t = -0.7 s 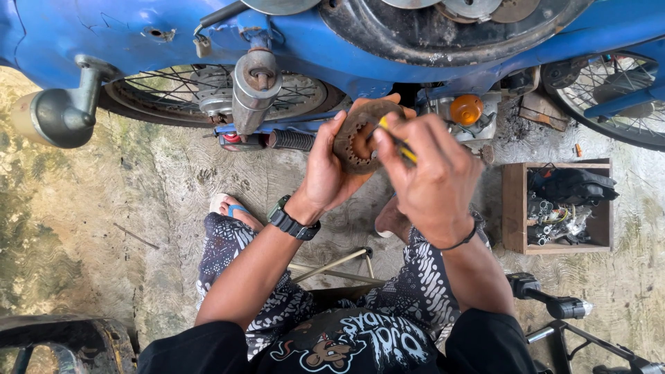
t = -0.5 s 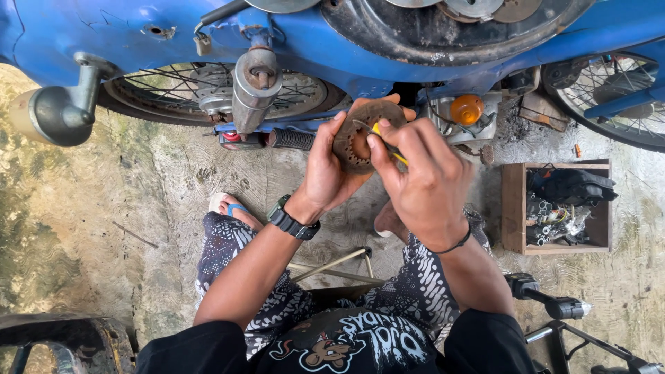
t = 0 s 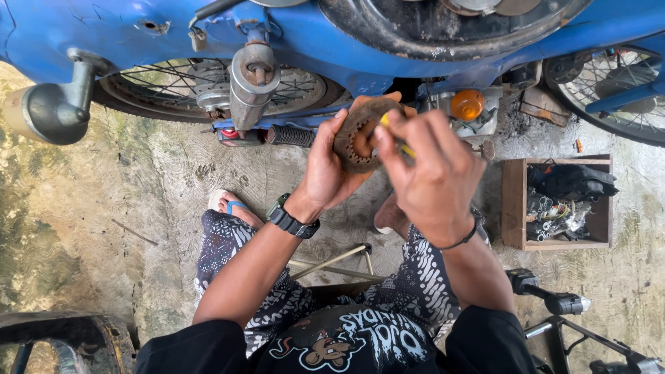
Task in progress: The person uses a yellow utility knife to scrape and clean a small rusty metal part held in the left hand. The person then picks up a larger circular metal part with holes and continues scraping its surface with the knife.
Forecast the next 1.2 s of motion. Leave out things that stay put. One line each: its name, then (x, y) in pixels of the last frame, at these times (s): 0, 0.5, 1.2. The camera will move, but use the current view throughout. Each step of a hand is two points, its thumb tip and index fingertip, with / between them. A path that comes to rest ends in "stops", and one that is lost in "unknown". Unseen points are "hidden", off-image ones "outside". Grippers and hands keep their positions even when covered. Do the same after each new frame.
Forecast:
yellow utility knife: (398, 137) (402, 134) (378, 151)
right hand: (377, 133)/(389, 128) (375, 130)/(388, 130) (364, 144)/(376, 138)

